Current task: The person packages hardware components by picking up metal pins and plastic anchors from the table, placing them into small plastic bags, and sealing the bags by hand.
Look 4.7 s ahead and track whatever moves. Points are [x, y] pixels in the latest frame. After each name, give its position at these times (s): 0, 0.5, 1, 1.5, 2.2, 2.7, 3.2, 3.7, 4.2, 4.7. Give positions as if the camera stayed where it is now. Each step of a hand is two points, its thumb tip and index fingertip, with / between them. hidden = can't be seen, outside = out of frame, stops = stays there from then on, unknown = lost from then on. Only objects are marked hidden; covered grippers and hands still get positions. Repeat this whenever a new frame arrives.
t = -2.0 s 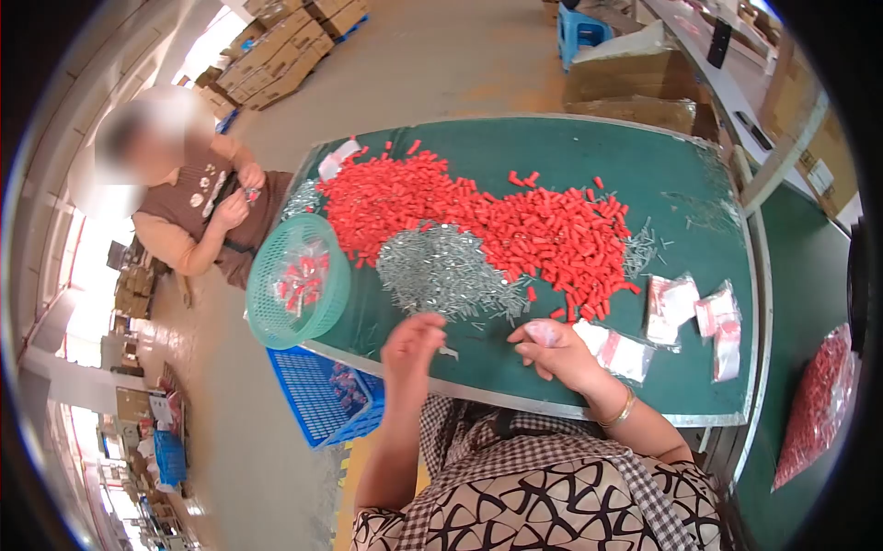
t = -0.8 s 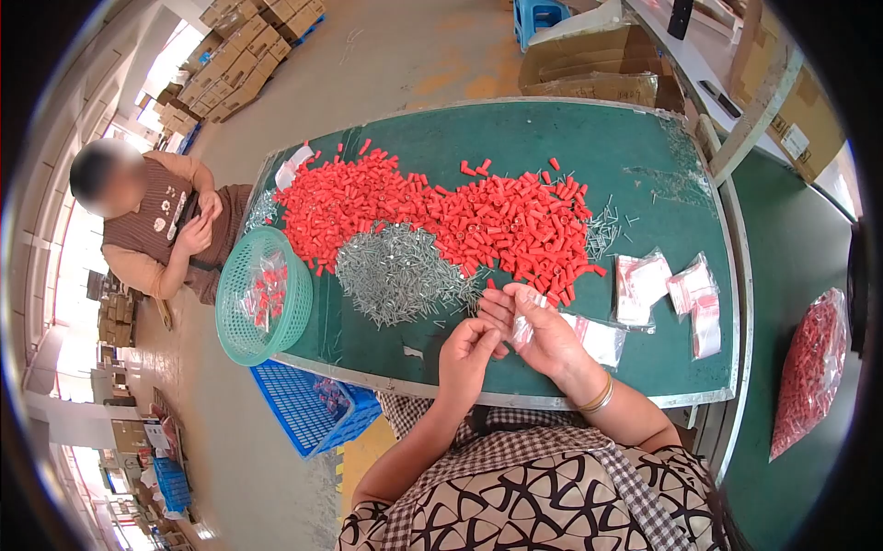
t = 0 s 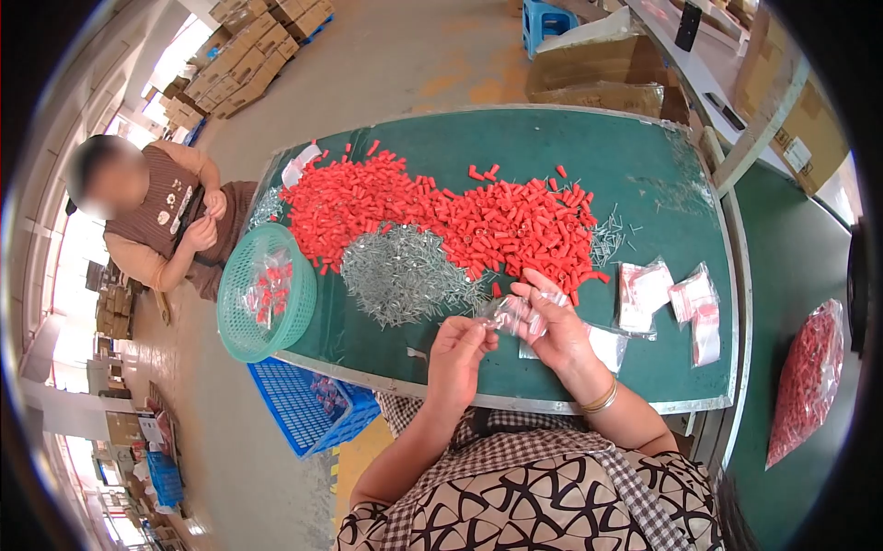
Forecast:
bunch of small clear zip bags: [541, 313] [533, 315] [522, 329] [526, 329] [529, 326] [519, 341] [509, 357] [513, 352] [540, 352] [545, 353]
small clear zip bag: [508, 318] [482, 320] [492, 340] [496, 346] [485, 327] [484, 324] [484, 327] [491, 350] [520, 352] [524, 353]
left hand: [477, 327]/[476, 327] [462, 331]/[459, 327] [479, 336]/[480, 319] [487, 337]/[489, 329] [472, 327]/[463, 318] [479, 335]/[475, 335] [465, 339]/[461, 339] [471, 346]/[469, 346] [467, 320]/[462, 314] [457, 314]/[456, 312]
right hand: [538, 288]/[524, 273] [510, 310]/[498, 307] [494, 334]/[490, 331] [495, 329]/[500, 339] [499, 332]/[500, 330] [497, 339]/[502, 337] [488, 369]/[480, 330] [486, 376]/[483, 335] [505, 378]/[511, 340] [510, 376]/[514, 341]

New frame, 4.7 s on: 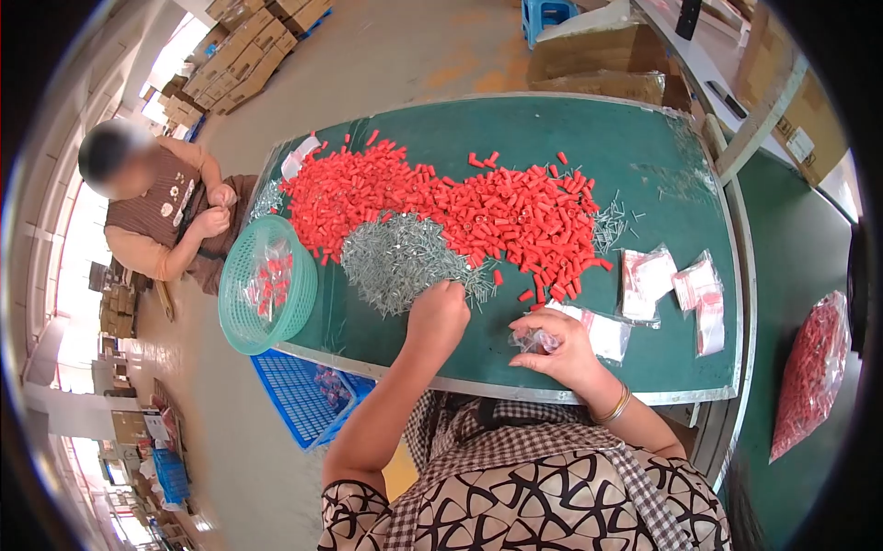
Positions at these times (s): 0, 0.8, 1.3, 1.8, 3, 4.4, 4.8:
few red plastic anchors: hidden hidden hidden hidden [518, 292] hidden [530, 336]
left hand: [458, 302]/[456, 300] [474, 315]/[472, 310] [480, 302]/[477, 297] [482, 312]/[483, 303] [519, 297]/[517, 289] [508, 353]/[518, 326] [516, 347]/[524, 328]

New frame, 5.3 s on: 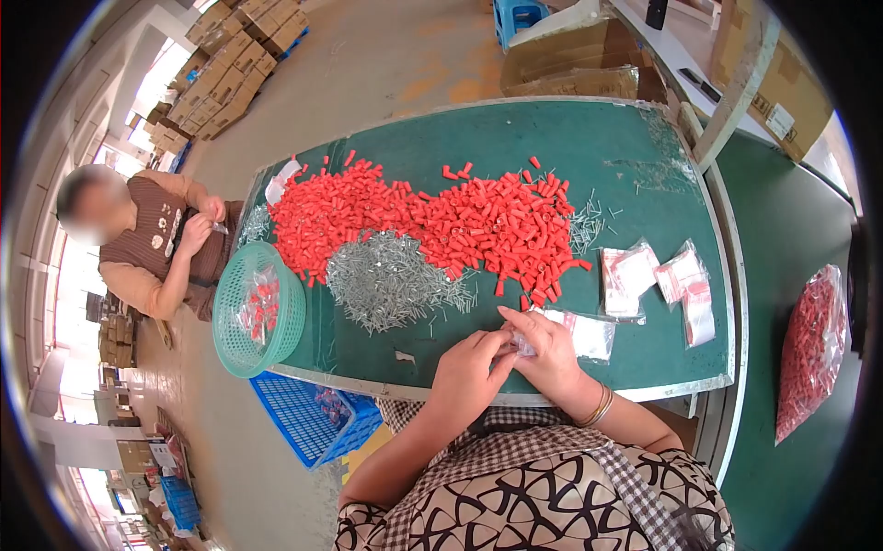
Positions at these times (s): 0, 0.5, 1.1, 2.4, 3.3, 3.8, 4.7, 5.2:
bunch of small clear zip bags: [524, 343] [531, 341] [534, 336] [539, 327] [512, 329] [495, 338] [517, 317] [504, 321]
small clear zip bag: [508, 350] [497, 357] [500, 344] [398, 340] hidden hidden hidden hidden
few red plastic anchors: [502, 353] [496, 363] hidden [408, 346] hidden hidden hidden hidden
left hand: [511, 357]/[507, 342] [483, 353]/[483, 346] [488, 344]/[486, 336] [371, 349]/[368, 344] [492, 340]/[486, 340] [498, 355]/[493, 355] [479, 337]/[478, 341] [478, 335]/[474, 335]
right hand: [503, 354]/[501, 308] [503, 351]/[499, 346] [504, 341]/[503, 340] [513, 330]/[507, 324] [500, 341]/[483, 320] [502, 352]/[483, 328] [510, 322]/[502, 329] [505, 326]/[500, 328]

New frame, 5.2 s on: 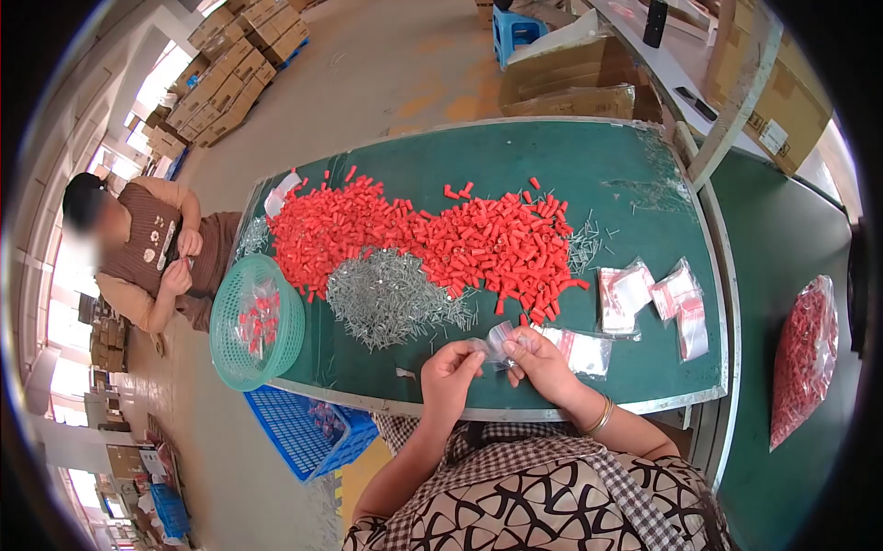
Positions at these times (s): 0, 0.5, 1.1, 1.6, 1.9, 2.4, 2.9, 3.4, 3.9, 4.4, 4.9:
bunch of small clear zip bags: [505, 339] [516, 345] [532, 346] [538, 353] [548, 333] [520, 352] [524, 352] [530, 349] [522, 358] stops
left hand: [480, 353]/[476, 353] [494, 363]/[484, 366] [455, 352]/[452, 352] [455, 353]/[454, 347] [455, 354]/[456, 346] [463, 360]/[462, 353] [484, 362]/[487, 356] [480, 356]/[483, 352] [469, 350]/[460, 340] [479, 364]/[475, 364] [485, 358]/[486, 353]
right hand: [506, 344]/[501, 346] [510, 342]/[500, 343] [528, 337]/[517, 333] [537, 330]/[536, 337] [533, 327]/[533, 342] [494, 359]/[487, 353] [495, 355]/[498, 361] [499, 351]/[498, 357] [496, 362]/[497, 359] stops

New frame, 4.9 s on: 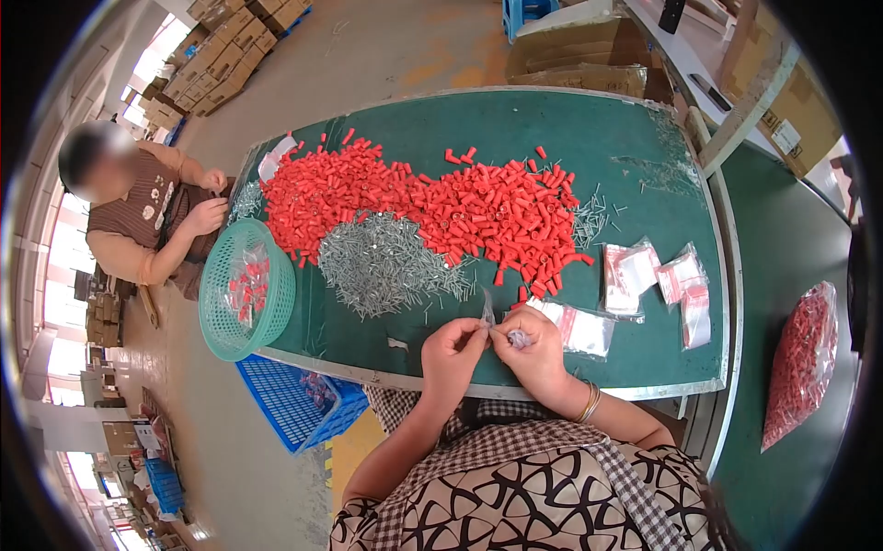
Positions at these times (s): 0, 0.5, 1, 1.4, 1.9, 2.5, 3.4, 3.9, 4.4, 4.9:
bunch of small clear zip bags: [519, 337] [517, 340] [514, 350] [507, 361] [510, 356] [511, 343] [510, 341] [509, 343] [507, 348] [508, 350]
small clear zip bag: [487, 311] [486, 321] [482, 325] [486, 354] [488, 348] [490, 339] [477, 327] [482, 331] stops
left hand: [482, 331]/[484, 326] [478, 331]/[478, 331] [467, 339]/[465, 340] [469, 352]/[469, 353] [482, 346]/[480, 346] [472, 344]/[470, 344] [473, 345]/[466, 321] [476, 348]/[469, 320] [476, 339]/[471, 330] [480, 349]/[472, 319]
right hand: [494, 334]/[502, 333] [492, 338]/[500, 337] [489, 358]/[491, 322] [483, 378]/[478, 337] [484, 365]/[480, 333] [486, 351]/[487, 307] [487, 344]/[488, 337] [495, 345]/[497, 341] [500, 348]/[504, 346] [489, 356]/[493, 331]

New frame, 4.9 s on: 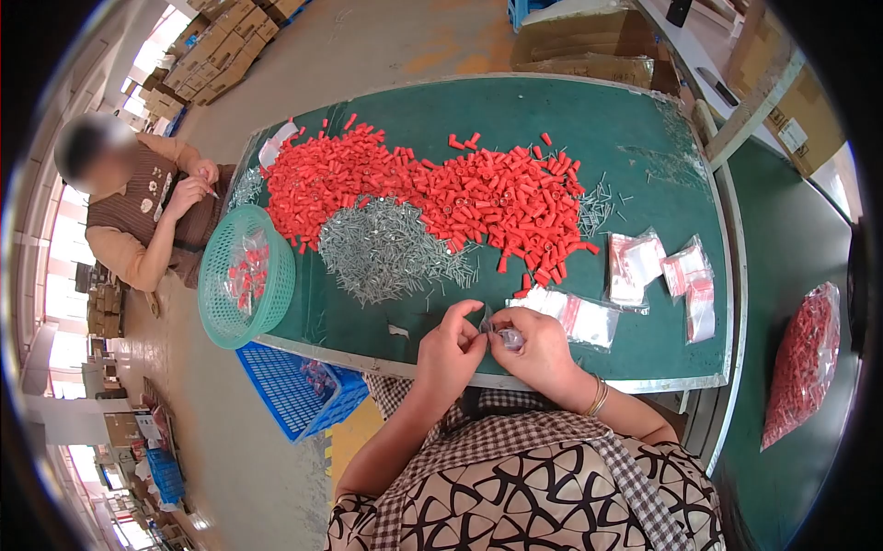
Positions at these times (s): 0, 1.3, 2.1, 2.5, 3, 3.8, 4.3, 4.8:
bunch of small clear zip bags: [510, 339] [515, 342] [517, 348] [518, 350] [523, 333] [547, 320] stops
small clear zip bag: [487, 324] [493, 338] [495, 344] [496, 347] [502, 327] [524, 313] stops
left hand: [482, 338]/[474, 306] [429, 305]/[419, 294] [430, 297]/[427, 291] [438, 303]/[438, 299] [481, 325]/[480, 314] [497, 270]/[488, 263] [492, 252]/[496, 241] [485, 250]/[485, 241]
right hand: [492, 345]/[496, 319] [485, 367]/[483, 322] unknown

